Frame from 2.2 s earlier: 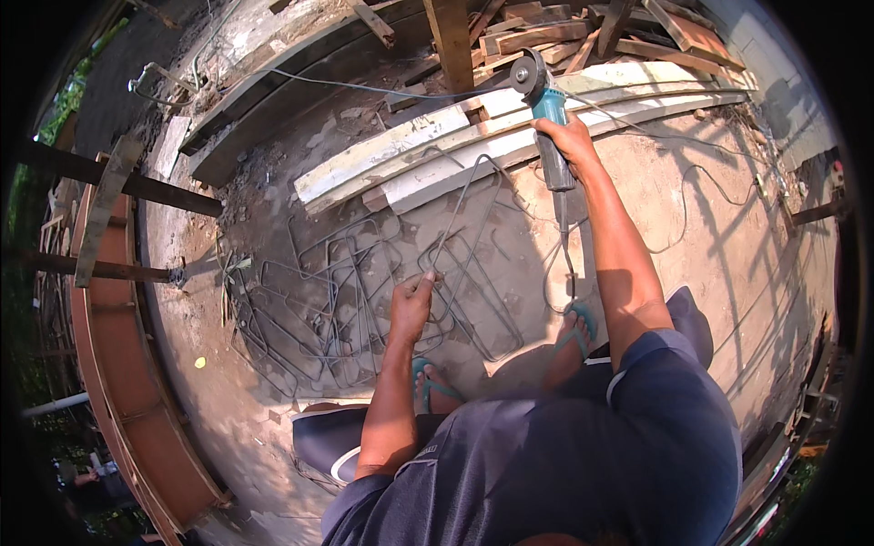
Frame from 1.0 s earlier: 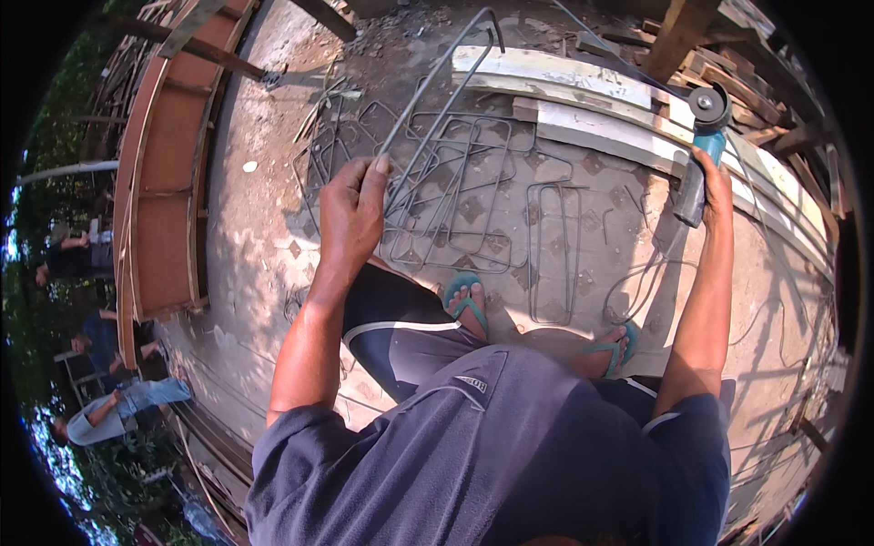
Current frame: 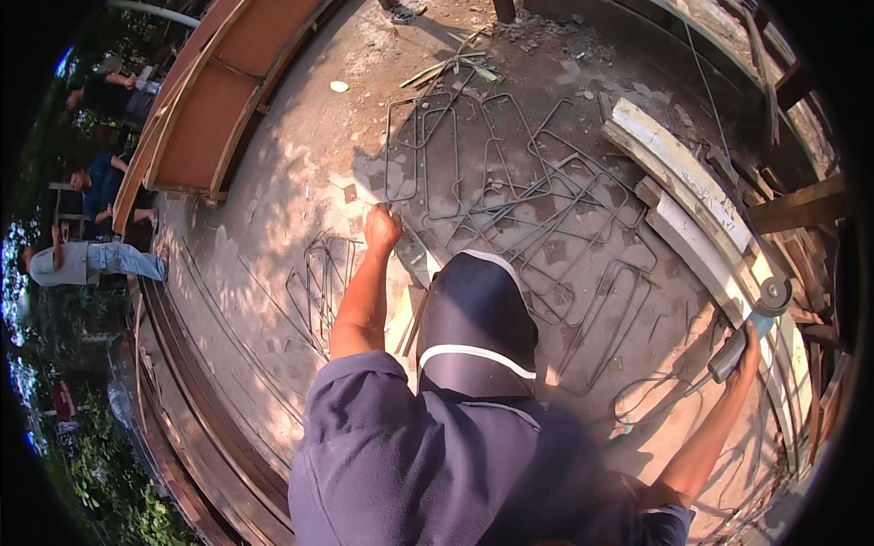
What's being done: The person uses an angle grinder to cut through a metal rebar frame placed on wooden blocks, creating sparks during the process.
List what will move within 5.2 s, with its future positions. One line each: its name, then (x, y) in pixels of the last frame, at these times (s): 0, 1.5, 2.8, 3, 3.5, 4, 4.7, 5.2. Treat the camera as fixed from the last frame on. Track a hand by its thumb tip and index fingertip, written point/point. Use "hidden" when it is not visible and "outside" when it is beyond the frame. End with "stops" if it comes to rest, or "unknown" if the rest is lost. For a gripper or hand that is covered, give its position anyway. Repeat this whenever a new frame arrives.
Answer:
teal angle grinder: (758, 324) (742, 343) (731, 319) (728, 297) (726, 253) stops
rectangular rebar stirrup: hidden (497, 92) (674, 260) (672, 258) stops
left hand: (397, 212)/(388, 207) (489, 99)/(495, 105) (636, 285)/(637, 308) stops
right hand: (751, 321)/(742, 325) (736, 343)/(735, 343) (721, 320)/(726, 320) (718, 303)/(729, 304) (716, 262)/(729, 262) stops

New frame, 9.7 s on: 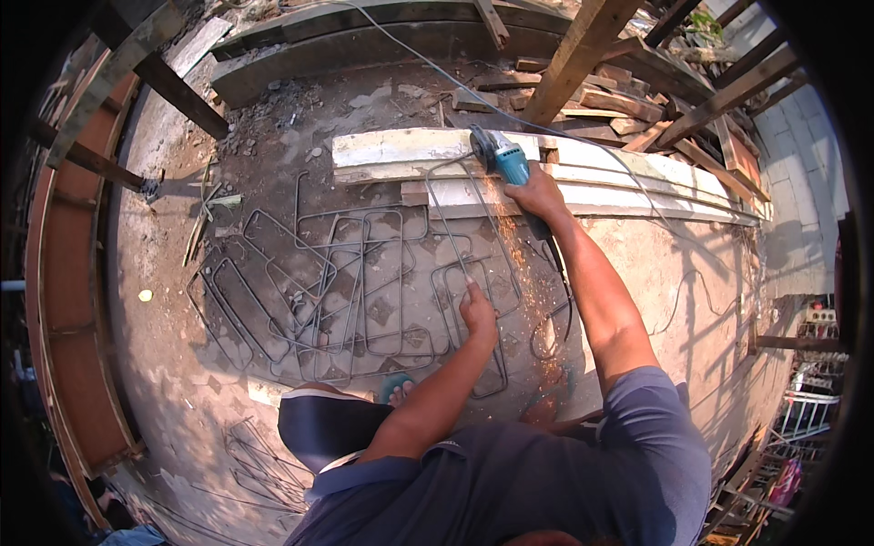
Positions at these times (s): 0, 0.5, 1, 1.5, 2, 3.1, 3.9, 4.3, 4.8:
teal angle grinder: (513, 169) (513, 170) (533, 178) (610, 193) (635, 200) (648, 207) (569, 204) (518, 178) (507, 172)
rectangular rebar stirrup: (472, 233) (472, 234) (463, 234) (489, 233) (476, 215) (451, 187) (443, 210) (447, 218) (447, 218)
left hand: (466, 276)/(484, 299) (465, 276)/(482, 296) (456, 277)/(470, 295) (466, 294)/(451, 298) (454, 283)/(435, 289) (435, 265)/(416, 271) (424, 265)/(435, 283) (430, 269)/(442, 288) (437, 271)/(451, 289)
right hand: (509, 190)/(529, 169) (508, 191)/(529, 168) (526, 197)/(542, 180) (596, 199)/(601, 198) (623, 205)/(623, 205) (636, 209)/(631, 210) (557, 219)/(567, 210) (511, 196)/(527, 185) (499, 189)/(518, 178)

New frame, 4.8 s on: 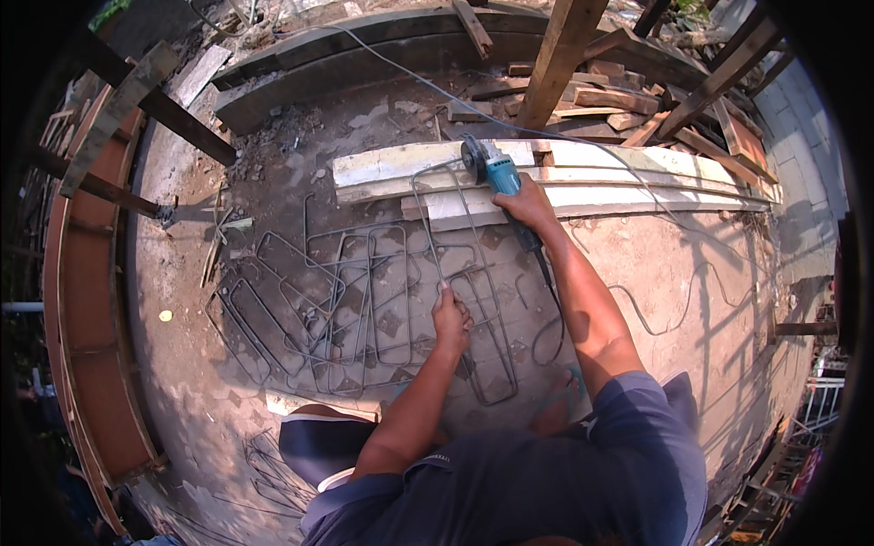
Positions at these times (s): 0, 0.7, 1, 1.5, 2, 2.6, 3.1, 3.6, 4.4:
teal angle grinder: (504, 180) (506, 178) (567, 187) (630, 206) (650, 198) (673, 204) (662, 206) (617, 196) (586, 199)
rectangular rebar stirrup: (448, 229) (450, 228) (451, 205) (512, 262) (501, 233) (500, 216) (502, 279) (301, 284) hidden
left hand: (441, 282)/(456, 299) (443, 280)/(456, 297) (430, 268)/(424, 284) (477, 307)/(456, 316) (462, 294)/(451, 310) (459, 293)/(444, 305) (463, 317)/(456, 346) (253, 316)/(258, 317) (285, 404)/(286, 411)
right hand: (497, 198)/(516, 185) (500, 197)/(519, 184) (555, 203)/(572, 193) (614, 213)/(623, 213) (633, 203)/(639, 201) (659, 205)/(664, 201) (648, 206)/(653, 203) (600, 201)/(602, 194) (574, 209)/(575, 207)

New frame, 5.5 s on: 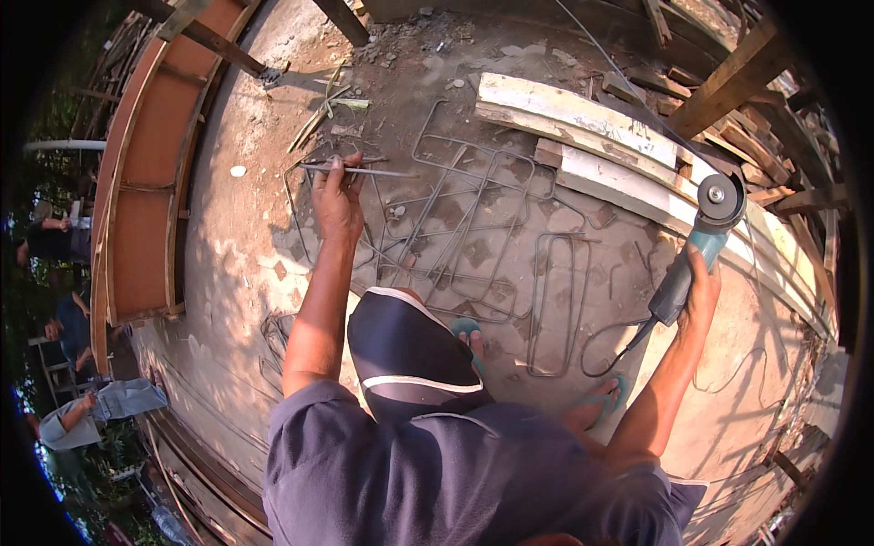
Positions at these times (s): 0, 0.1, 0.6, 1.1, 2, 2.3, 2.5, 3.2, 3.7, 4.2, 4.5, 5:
teal angle grinder: (703, 243) (706, 246) (701, 251) (691, 258) (682, 253) (684, 253) (683, 253) (681, 226) (655, 182) (649, 169) stops
rectangular rebar stirrup: (358, 169) (347, 157) (457, 119) (533, 145) (566, 183) (581, 198) (577, 197) (589, 208) stops
left hand: (334, 161)/(342, 159) (317, 156)/(327, 152) (429, 70)/(447, 69) (530, 173)/(507, 167) (556, 239)/(555, 234) (593, 279)/(580, 251) (584, 278)/(573, 249) (573, 251)/(584, 272) (573, 249)/(584, 271) (576, 252)/(586, 274) stops
right hand: (695, 246)/(692, 245) (695, 248)/(692, 247) (692, 252)/(691, 251) (680, 261)/(683, 258) (671, 257)/(673, 254) (673, 255)/(674, 253) (672, 256)/(672, 255) (668, 240)/(683, 233) (645, 196)/(664, 186) (640, 183)/(659, 172) stops

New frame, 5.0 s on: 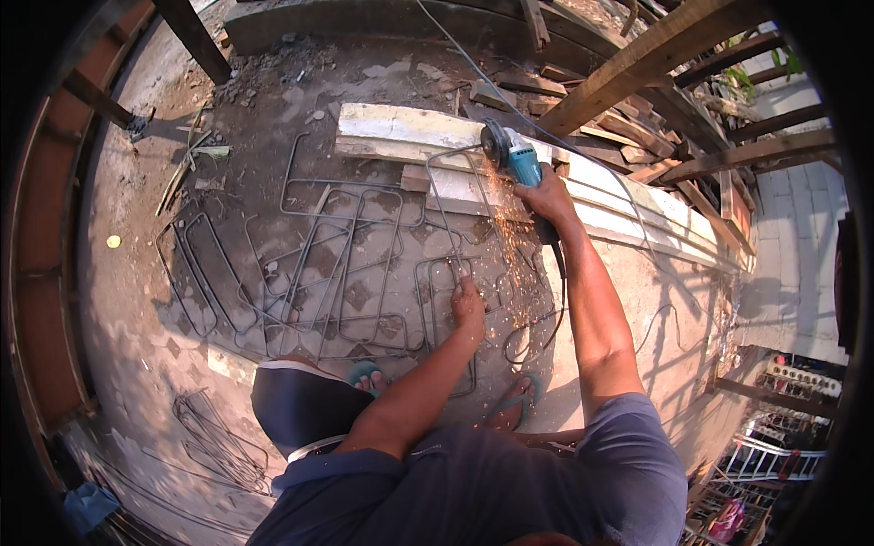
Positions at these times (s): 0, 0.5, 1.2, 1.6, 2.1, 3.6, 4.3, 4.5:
teal angle grinder: (524, 169) (525, 169) (524, 169) (522, 169) (521, 167) (619, 230) (618, 214) (605, 207)
rectangular rebar stirrup: (470, 227) (472, 227) (468, 227) (465, 226) (465, 226) (474, 213) (189, 278) (168, 373)
left hand: (461, 273)/(477, 291) (464, 271)/(477, 289) (461, 270)/(474, 290) (461, 270)/(474, 288) (458, 269)/(472, 287) (437, 256)/(438, 280) (161, 296)/(169, 281) (176, 410)/(177, 401)
right hand: (517, 189)/(537, 170) (517, 190)/(537, 174) (515, 189)/(537, 170) (514, 189)/(536, 170) (514, 189)/(536, 171) (606, 235)/(609, 230) (604, 217)/(603, 212) (592, 212)/(590, 211)

